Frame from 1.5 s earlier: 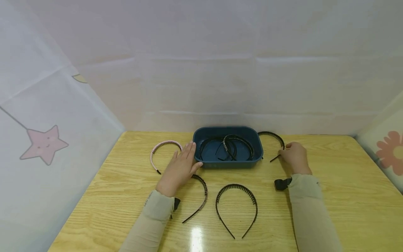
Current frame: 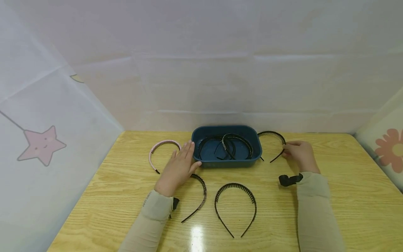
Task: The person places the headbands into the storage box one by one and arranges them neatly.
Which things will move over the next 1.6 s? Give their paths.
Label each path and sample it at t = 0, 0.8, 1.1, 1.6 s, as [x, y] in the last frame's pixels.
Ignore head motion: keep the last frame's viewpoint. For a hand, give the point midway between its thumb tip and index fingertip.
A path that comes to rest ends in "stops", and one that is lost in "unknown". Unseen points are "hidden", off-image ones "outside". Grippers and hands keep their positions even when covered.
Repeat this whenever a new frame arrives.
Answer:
black toothed headband: [271, 144] [274, 140] [277, 135] [280, 124]
right hand: [279, 144] [283, 138] [287, 134] [291, 126]

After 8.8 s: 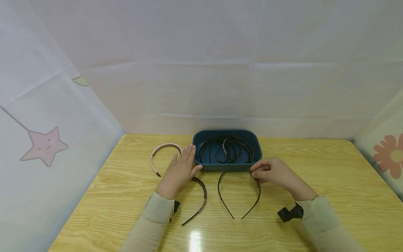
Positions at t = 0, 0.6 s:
black toothed headband: [239, 190] [239, 165]
right hand: [246, 172] [249, 154]

